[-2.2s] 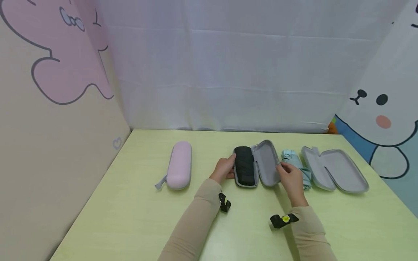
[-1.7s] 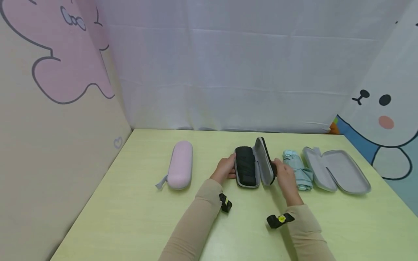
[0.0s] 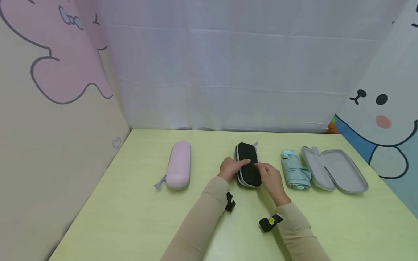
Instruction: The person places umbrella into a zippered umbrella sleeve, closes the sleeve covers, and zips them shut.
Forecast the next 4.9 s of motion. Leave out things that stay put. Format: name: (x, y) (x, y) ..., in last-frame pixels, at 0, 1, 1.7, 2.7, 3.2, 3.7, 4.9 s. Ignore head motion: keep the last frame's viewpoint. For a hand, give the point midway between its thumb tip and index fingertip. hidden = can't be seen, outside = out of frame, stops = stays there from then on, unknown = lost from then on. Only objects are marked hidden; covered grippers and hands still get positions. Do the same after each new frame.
black zippered case with gray lining: (248, 165) (244, 162) (243, 163) (242, 163) (242, 165) (239, 165) (235, 161)
left hand: (242, 162) (237, 159) (236, 160) (235, 160) (236, 161) (233, 161) (226, 158)
right hand: (256, 163) (256, 154) (256, 155) (255, 155) (255, 156) (254, 157) (251, 163)

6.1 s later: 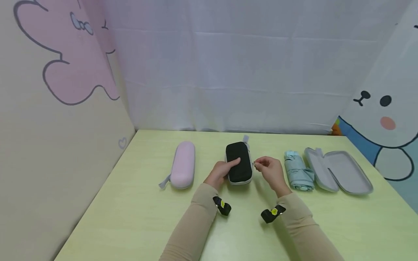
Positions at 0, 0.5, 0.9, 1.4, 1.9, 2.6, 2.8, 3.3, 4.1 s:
black zippered case with gray lining: (239, 162) (234, 159) (231, 157) (229, 156) (227, 156) (227, 153) (226, 152) (225, 151) (232, 153)
left hand: (236, 162) (230, 158) (227, 156) (223, 155) (220, 155) (224, 151) (222, 150) (221, 150) (216, 150)
right hand: (254, 163) (251, 165) (250, 167) (248, 169) (244, 172) (251, 165) (248, 166) (244, 167) (260, 162)

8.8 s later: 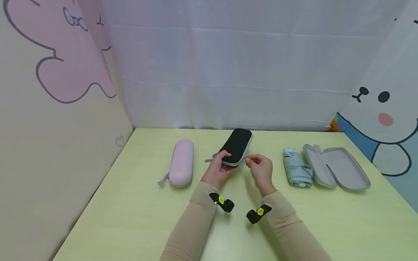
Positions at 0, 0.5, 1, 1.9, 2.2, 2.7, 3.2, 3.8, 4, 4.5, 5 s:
black zippered case with gray lining: (236, 147) (234, 152) (233, 153) (229, 151) (228, 152) (226, 150) (225, 149) (222, 147) stops
left hand: (229, 154) (236, 165) (230, 156) (224, 152) (224, 152) (224, 150) (224, 148) (222, 146) (223, 146) (223, 148) (222, 144)

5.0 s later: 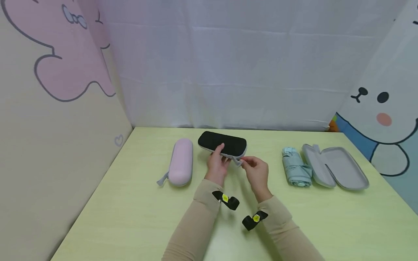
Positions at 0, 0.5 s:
black zippered case with gray lining: (222, 144) (234, 153)
left hand: (221, 144) (228, 150)
right hand: (240, 159) (249, 159)

